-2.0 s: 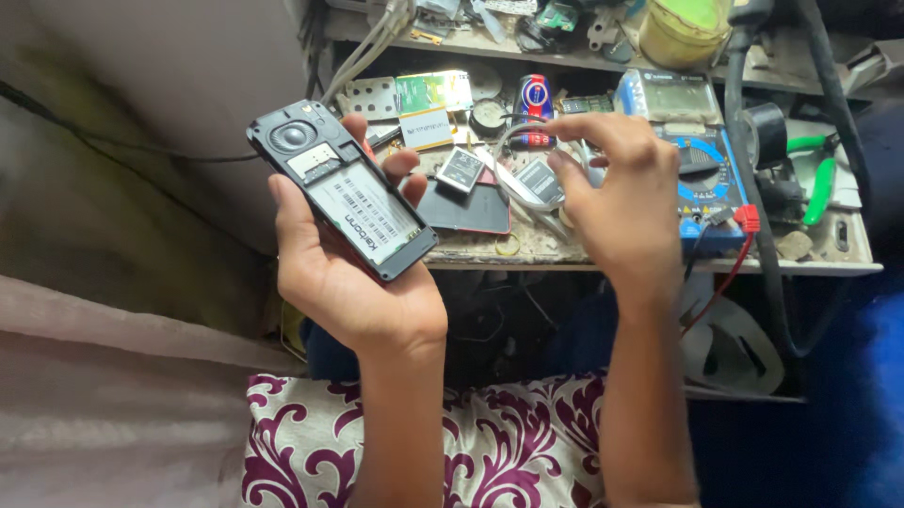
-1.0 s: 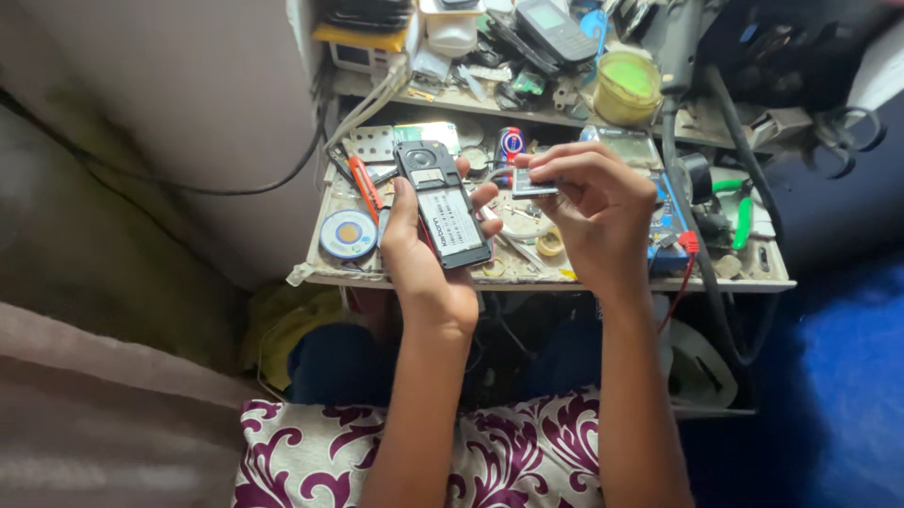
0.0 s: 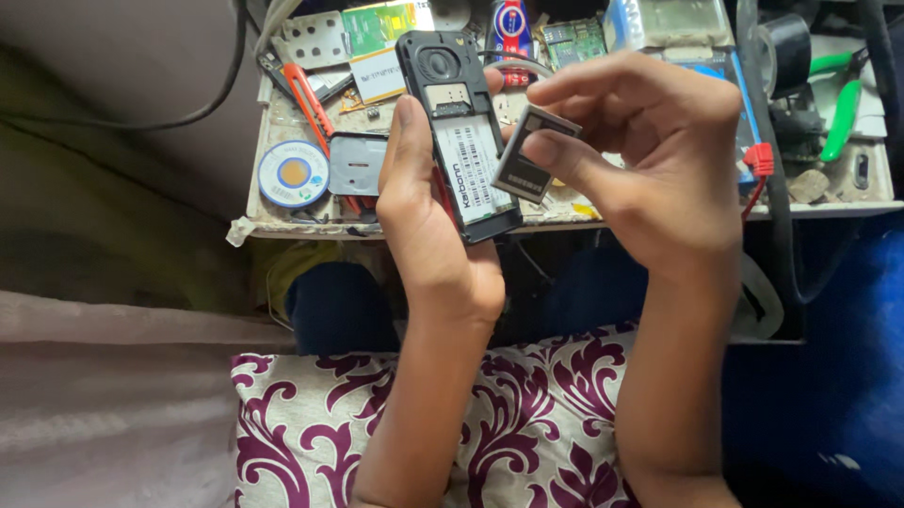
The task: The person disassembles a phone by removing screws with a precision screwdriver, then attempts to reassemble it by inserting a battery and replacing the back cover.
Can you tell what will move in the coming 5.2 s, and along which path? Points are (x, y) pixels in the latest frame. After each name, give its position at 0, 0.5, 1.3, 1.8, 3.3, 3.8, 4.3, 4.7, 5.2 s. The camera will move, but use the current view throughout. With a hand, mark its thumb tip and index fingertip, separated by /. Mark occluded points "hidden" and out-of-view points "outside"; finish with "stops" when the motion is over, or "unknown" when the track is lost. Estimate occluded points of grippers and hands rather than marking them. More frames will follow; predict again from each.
black Karbonn phone body: (459, 137) (482, 146) (514, 156) (526, 167) (533, 164) (322, 120) (242, 149) (206, 160) (330, 105)
black and silver phone battery: (535, 154) (491, 179) (529, 195) (540, 208) (552, 197) (579, 75) (537, 122) (537, 122) hidden
black and red phone back cover: (370, 165) (370, 165) (370, 165) (370, 165) (370, 165) (370, 165) (370, 165) (392, 152) (555, 16)
left hand: (398, 105)/(463, 81) (425, 118)/(472, 91) (469, 137)/(470, 53) (480, 146)/(493, 67) (491, 145)/(502, 59) (248, 133)/(237, 45) (155, 170)/(189, 73) (127, 198)/(135, 105) (258, 109)/(285, 34)
right hand: (524, 140)/(545, 89) (496, 176)/(482, 124) (529, 209)/(502, 162) (537, 212)/(512, 186) (535, 236)/(522, 148) (604, 60)/(604, 23) (548, 146)/(556, 108) (425, 172)/(433, 164) outside

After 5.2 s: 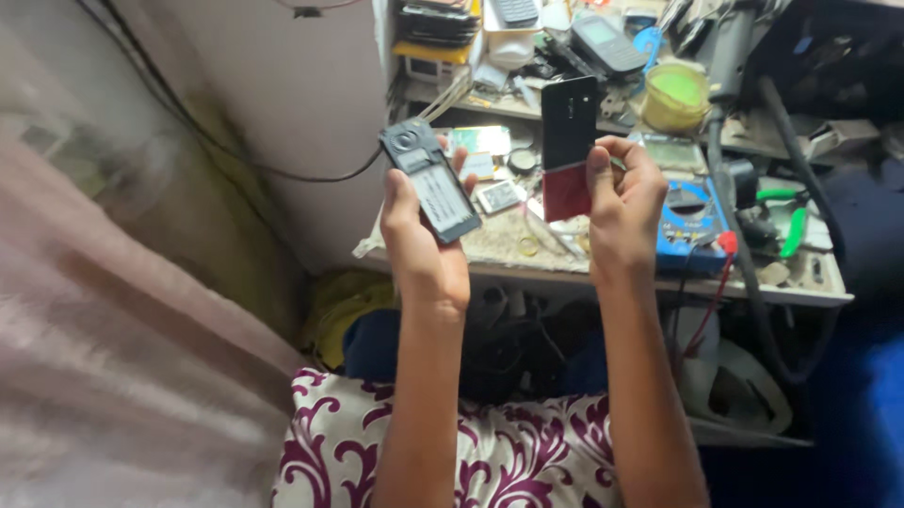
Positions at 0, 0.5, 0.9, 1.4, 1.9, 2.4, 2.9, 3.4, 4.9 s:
black Karbonn phone body: (431, 181) (518, 191) (536, 190) (575, 208) (563, 203) (622, 184) (614, 170) (595, 187) (548, 171)
black and red phone back cover: (569, 148) (523, 183) (541, 181) (581, 205) (573, 199) (639, 181) (631, 165) (609, 182) (561, 163)
left hand: (391, 175)/(416, 141) (493, 184)/(521, 166) (547, 187)/(544, 167) (592, 220)/(578, 211) (561, 209)/(554, 189) (586, 228)/(598, 167) (604, 233)/(614, 196) (593, 241)/(583, 175) (577, 226)/(539, 162)
right hand: (591, 141)/(589, 140) (544, 177)/(557, 186) (558, 172)/(568, 169) (603, 173)/(593, 171) (579, 204)/(582, 177) (688, 151)/(679, 129) (631, 155)/(629, 131) (600, 190)/(631, 126) (580, 246)/(574, 209)

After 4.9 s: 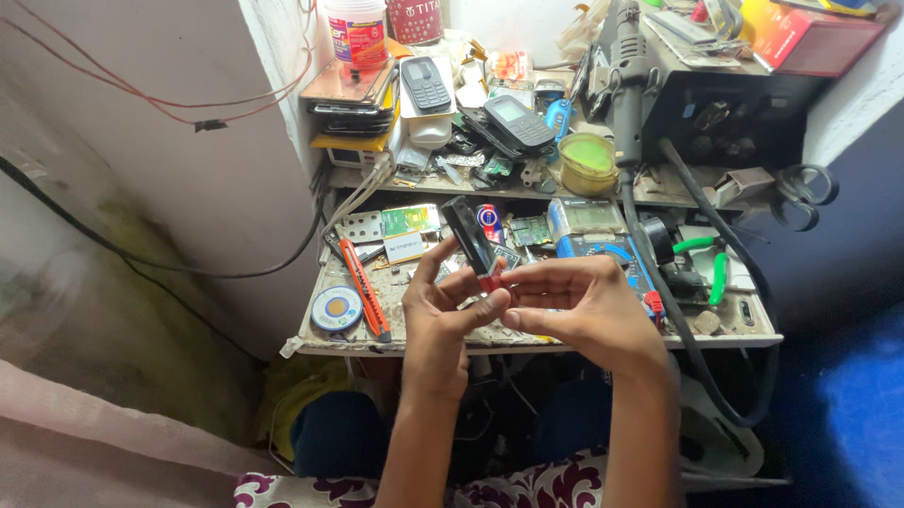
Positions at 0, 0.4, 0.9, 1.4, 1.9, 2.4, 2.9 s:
black Karbonn phone body: (473, 246) (464, 252) (427, 243) (419, 242) (402, 262) (414, 270) (410, 272)
black and red phone back cover: (475, 246) (466, 252) (429, 243) (421, 242) (402, 262) (414, 270) (410, 272)
left hand: (506, 297)/(467, 236) (498, 288)/(448, 229) (455, 271)/(395, 214) (426, 261)/(409, 225) (431, 261)/(375, 233) (434, 266)/(372, 241) (424, 281)/(381, 244)
right hand: (512, 316)/(504, 279) (499, 315)/(488, 278) (460, 293)/(447, 250) (450, 295)/(440, 256) (446, 294)/(443, 280) (463, 285)/(447, 266) (457, 306)/(450, 288)

